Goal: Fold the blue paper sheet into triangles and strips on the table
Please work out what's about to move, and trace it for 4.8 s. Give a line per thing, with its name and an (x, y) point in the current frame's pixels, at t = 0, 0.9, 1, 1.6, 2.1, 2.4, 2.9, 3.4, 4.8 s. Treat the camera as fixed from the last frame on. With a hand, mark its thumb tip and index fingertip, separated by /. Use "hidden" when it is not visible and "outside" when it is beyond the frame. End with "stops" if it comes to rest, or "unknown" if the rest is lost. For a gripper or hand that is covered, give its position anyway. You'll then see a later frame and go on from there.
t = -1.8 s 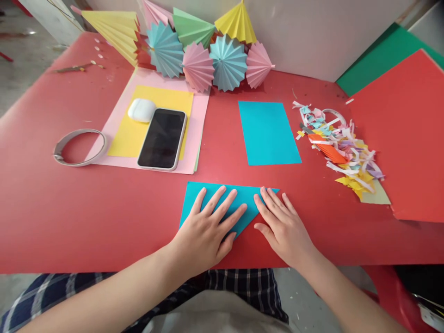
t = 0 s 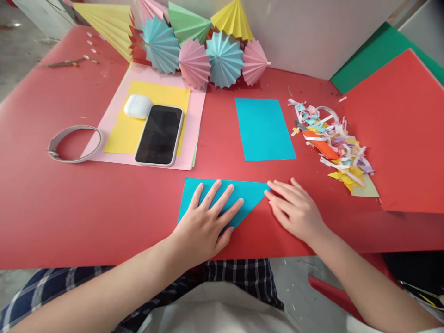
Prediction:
folded blue paper sheet: (217, 203) (217, 203) (221, 200) (232, 194) (234, 197) stops
right hand: (274, 203)/(264, 195) (262, 209)/(257, 190) (265, 204)/(261, 187) (265, 196)/(267, 180) (259, 204)/(266, 179) (254, 225)/(250, 203) (207, 314)/(200, 283) (254, 234)/(242, 221) (278, 195)/(277, 179)

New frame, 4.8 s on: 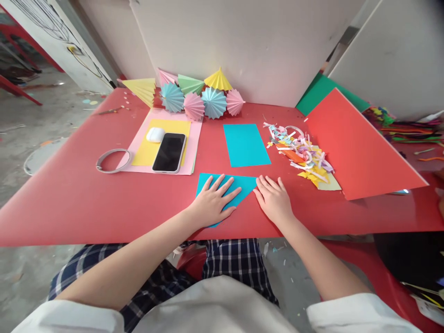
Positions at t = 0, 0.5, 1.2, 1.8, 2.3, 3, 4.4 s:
folded blue paper sheet: (223, 193) (227, 192) (228, 192) (228, 191) (224, 190) (224, 191) (241, 257)
left hand: (235, 207)/(241, 189) (267, 232)/(260, 201) (260, 233)/(253, 204) (227, 245)/(222, 218) (236, 236)/(230, 210) (248, 238)/(240, 206) (216, 237)/(223, 224)
right hand: (257, 190)/(256, 179) (266, 206)/(259, 198) (272, 204)/(265, 198) (274, 205)/(265, 199) (268, 209)/(259, 201) (279, 205)/(271, 196) (253, 237)/(252, 244)

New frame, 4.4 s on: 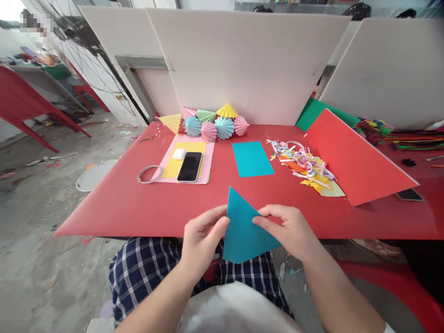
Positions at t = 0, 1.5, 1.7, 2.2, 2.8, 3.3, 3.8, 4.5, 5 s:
folded blue paper sheet: (246, 231) (257, 193) (249, 198) stops
left hand: (228, 217)/(233, 210) (239, 221)/(242, 205) (251, 238)/(244, 214) unknown
right hand: (254, 216)/(254, 225) (250, 211)/(244, 209) (253, 211)/(250, 206) (255, 183)/(253, 182) (245, 202)/(244, 192) stops

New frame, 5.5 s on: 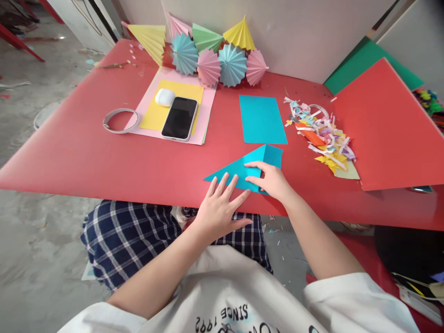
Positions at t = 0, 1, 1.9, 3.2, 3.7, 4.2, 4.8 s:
right hand: (247, 177)/(245, 165) (247, 177)/(245, 165) (247, 177)/(244, 164) (238, 172)/(227, 167) (261, 165)/(261, 152) (252, 175)/(251, 161) (252, 174)/(249, 162)

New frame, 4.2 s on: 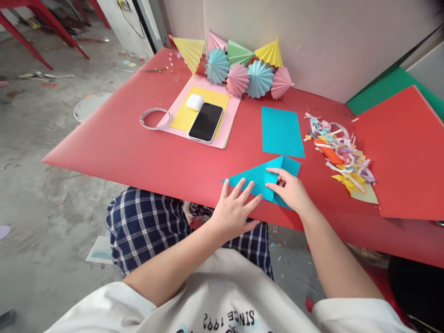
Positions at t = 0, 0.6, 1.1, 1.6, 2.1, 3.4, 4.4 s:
right hand: (268, 184)/(267, 170) (268, 183)/(265, 170) (265, 188)/(264, 172) (265, 189)/(263, 173) (265, 189)/(264, 173) (264, 182)/(259, 173) (249, 182)/(236, 179)

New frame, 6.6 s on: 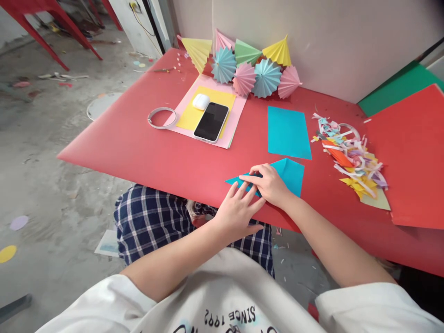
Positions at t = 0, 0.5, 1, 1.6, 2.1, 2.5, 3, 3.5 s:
right hand: (252, 179)/(240, 178) (245, 186)/(234, 179) (266, 177)/(254, 170) (294, 168)/(282, 159) (269, 184)/(266, 166) (266, 188)/(267, 167) (265, 189)/(267, 167) (269, 189)/(270, 166)

